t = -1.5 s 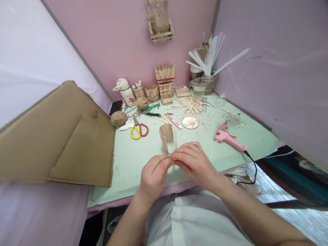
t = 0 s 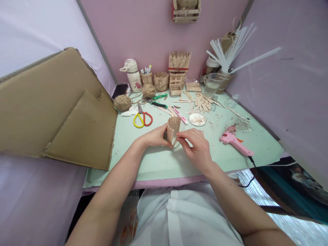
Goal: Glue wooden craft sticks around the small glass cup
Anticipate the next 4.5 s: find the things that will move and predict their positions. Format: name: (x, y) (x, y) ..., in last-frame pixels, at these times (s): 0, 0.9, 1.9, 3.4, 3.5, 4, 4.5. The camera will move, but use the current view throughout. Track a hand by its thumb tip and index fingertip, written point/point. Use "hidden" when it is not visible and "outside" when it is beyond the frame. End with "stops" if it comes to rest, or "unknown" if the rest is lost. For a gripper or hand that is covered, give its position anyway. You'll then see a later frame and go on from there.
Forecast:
left hand: (173, 147)/(175, 130) (173, 147)/(175, 132) (172, 146)/(176, 133) (173, 147)/(176, 127) (172, 146)/(177, 128) (174, 146)/(179, 129) (173, 147)/(182, 130)
right hand: (178, 138)/(176, 138) (178, 136)/(175, 134) (177, 137)/(176, 132) (173, 144)/(186, 122) (172, 144)/(185, 121) (173, 142)/(184, 121) (178, 137)/(184, 124)

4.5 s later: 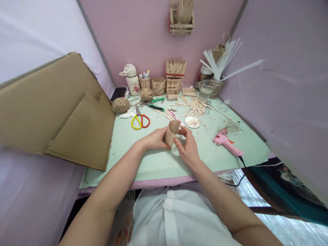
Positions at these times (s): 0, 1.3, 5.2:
left hand: (170, 148)/(178, 131) (168, 143)/(172, 127) unknown

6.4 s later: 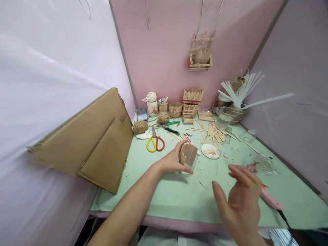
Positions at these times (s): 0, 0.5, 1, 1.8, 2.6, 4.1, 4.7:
pink hot glue gun: (265, 195) (265, 195) (265, 195) (265, 195) (265, 195) (265, 195) (238, 193)
left hand: (193, 175)/(187, 140) (191, 169)/(190, 146) (190, 161)/(189, 144) (182, 147)/(189, 142) (178, 141)/(185, 139) (177, 176)/(171, 171) (172, 179)/(170, 176)
right hand: (214, 179)/(229, 164) (253, 133)/(250, 130) (223, 129)/(224, 127) (225, 131)/(227, 128) unknown

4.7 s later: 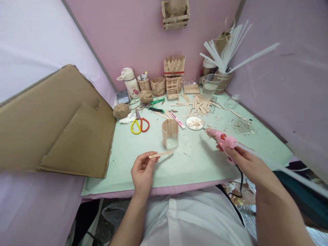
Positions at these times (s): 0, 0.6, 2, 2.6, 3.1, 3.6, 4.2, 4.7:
pink hot glue gun: (213, 151) (189, 159) (189, 158) (192, 157) (194, 156) (194, 155) (196, 154) (241, 140)
left hand: (154, 156)/(152, 154) (156, 162)/(156, 161) stops

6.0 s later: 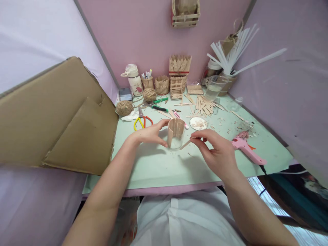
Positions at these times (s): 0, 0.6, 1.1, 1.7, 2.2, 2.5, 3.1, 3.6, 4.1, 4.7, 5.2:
wooden craft stick: (187, 143) (176, 146) (178, 141) (178, 141) (174, 142) (173, 142) (173, 141) (172, 140) (172, 139) (175, 138) (175, 137)
left hand: (166, 147)/(174, 123) (171, 148)/(179, 130) (174, 147)/(177, 130) (172, 147)/(175, 129) (171, 148)/(173, 133) (171, 148)/(173, 133) (171, 148)/(174, 132) (172, 147)/(174, 135) (173, 147)/(174, 135) (173, 146)/(176, 131) (176, 149)/(180, 129)
right hand: (195, 138)/(191, 139) (182, 139)/(178, 140) (184, 133)/(181, 132) (182, 133)/(180, 134) (178, 138)/(176, 140) (178, 138)/(174, 139) (177, 135)/(172, 135) (176, 137)/(172, 135) (177, 136)/(171, 134) (175, 140)/(180, 122) (171, 143)/(175, 120)

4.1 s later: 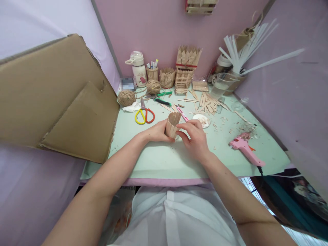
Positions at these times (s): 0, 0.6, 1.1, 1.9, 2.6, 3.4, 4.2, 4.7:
left hand: (174, 141)/(176, 129) (174, 141)/(178, 126) (178, 143)/(183, 123) (179, 142)/(183, 122) (177, 143)/(181, 122) (172, 139)/(178, 126) (174, 140)/(177, 120) (173, 140)/(175, 116)
right hand: (179, 130)/(174, 128) (177, 134)/(185, 116) (173, 137)/(179, 115) (177, 136)/(180, 118) (183, 127)/(181, 119) (185, 133)/(187, 121) (203, 97)/(205, 95) (192, 98)/(195, 96)

